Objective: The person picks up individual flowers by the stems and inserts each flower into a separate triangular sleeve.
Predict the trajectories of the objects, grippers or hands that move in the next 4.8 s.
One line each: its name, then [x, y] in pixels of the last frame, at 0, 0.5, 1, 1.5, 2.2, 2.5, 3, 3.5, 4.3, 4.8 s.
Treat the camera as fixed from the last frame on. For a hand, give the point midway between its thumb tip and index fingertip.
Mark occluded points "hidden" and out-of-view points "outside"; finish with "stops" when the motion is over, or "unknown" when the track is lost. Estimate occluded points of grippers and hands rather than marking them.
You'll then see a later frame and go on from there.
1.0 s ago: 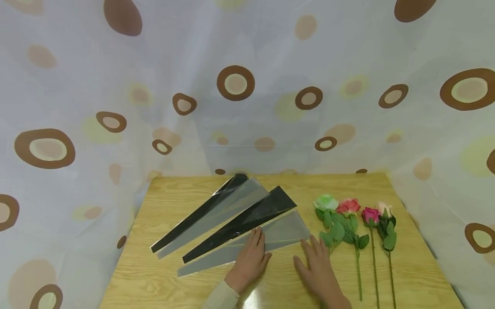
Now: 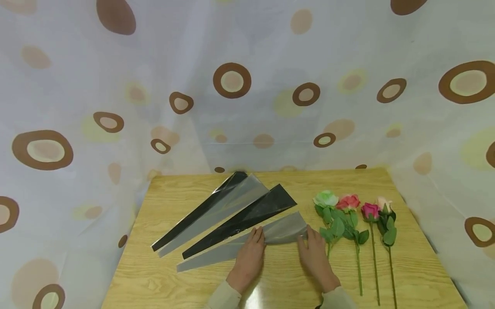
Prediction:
translucent gray triangular flower sleeve: [254, 239] [253, 242] [253, 245] [253, 247] [252, 254] [251, 259] [251, 260] [252, 260] [258, 245] [258, 239]
left hand: [269, 235] [267, 238] [267, 243] [279, 240] [300, 229] [300, 230] [298, 230] [301, 231] [307, 227] [298, 236]
right hand: [308, 227] [312, 226] [309, 232] [306, 238] [304, 242] [305, 240] [304, 236] [302, 238] [305, 234] [307, 233]

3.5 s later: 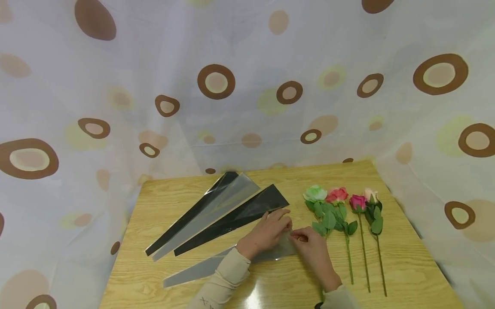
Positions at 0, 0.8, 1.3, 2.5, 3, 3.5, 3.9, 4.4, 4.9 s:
translucent gray triangular flower sleeve: [244, 257] [250, 242] [250, 236] [246, 239] [246, 242] stops
right hand: [293, 233] [296, 229] [298, 227] [294, 228] [301, 223] [316, 220] [332, 228] [326, 233] [324, 235]

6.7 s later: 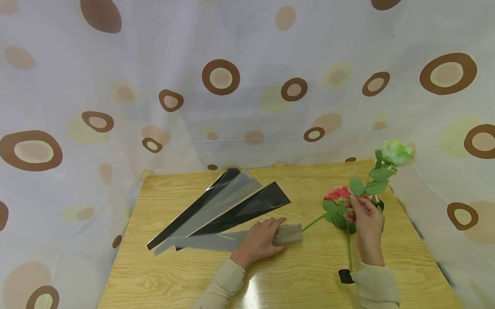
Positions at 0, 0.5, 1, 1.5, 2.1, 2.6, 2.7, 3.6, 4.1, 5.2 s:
pale green rose with leafy stem: [360, 194] [344, 199] [331, 203] [326, 207] [328, 209] [321, 213] [321, 213] [314, 217] [315, 220] [306, 224]
right hand: [350, 195] [332, 202] [322, 206] [321, 210] [318, 205] [314, 210] [314, 210] [319, 209] [320, 210] [325, 222]

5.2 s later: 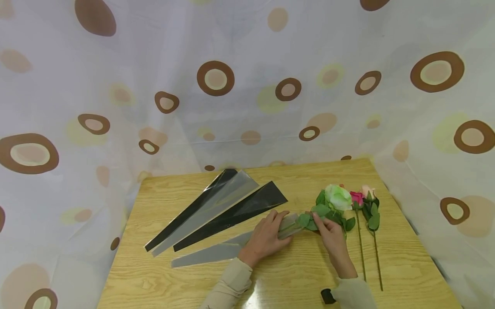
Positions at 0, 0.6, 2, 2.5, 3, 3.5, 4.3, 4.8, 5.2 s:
pale green rose with leafy stem: [302, 221] [297, 223] [293, 225] [292, 225] [289, 225] [285, 225] [281, 226] stops
right hand: [321, 220] [314, 215] [312, 213] [312, 216] [309, 220] [305, 223] [311, 214] [318, 210] [319, 210]

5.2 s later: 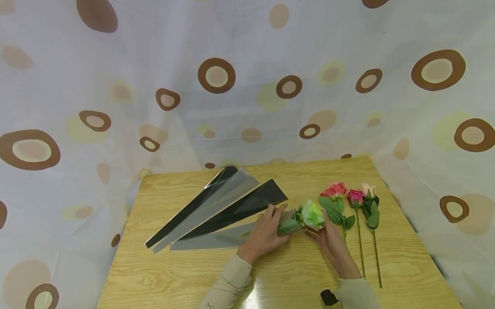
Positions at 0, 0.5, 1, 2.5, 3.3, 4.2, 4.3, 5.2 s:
translucent gray triangular flower sleeve: [244, 235] [246, 234] [246, 234] [248, 232] [248, 232] [249, 230] [249, 229] [255, 229]
pale green rose with leafy stem: [279, 226] [277, 226] [272, 226] [265, 227] [261, 228] [262, 225] [261, 224] [268, 224]
left hand: [293, 216] [294, 216] [294, 215] [295, 212] [296, 213] [298, 209] [298, 208] [303, 212]
right hand: [319, 208] [317, 210] [315, 209] [306, 211] [302, 217] [298, 222] [292, 225] unknown

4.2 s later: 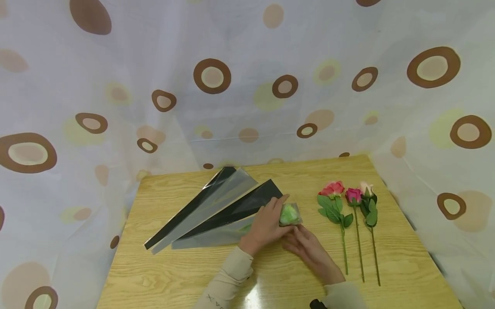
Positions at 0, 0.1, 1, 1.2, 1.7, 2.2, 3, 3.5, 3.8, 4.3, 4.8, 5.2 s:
translucent gray triangular flower sleeve: [247, 230] [247, 229] [253, 229] [261, 227] [272, 224] [278, 227] [290, 221] [296, 216] [297, 214] [297, 215] [301, 215] [302, 215]
pale green rose with leafy stem: [260, 225] [260, 224] [266, 224] [273, 221] [286, 208] [288, 202] [287, 193] [290, 193] [292, 191] [293, 192] stops
left hand: [296, 209] [296, 208] [300, 211] [286, 207] [269, 218] [277, 221] [291, 214] [294, 208] [295, 207] [289, 206] [293, 206] [294, 207]

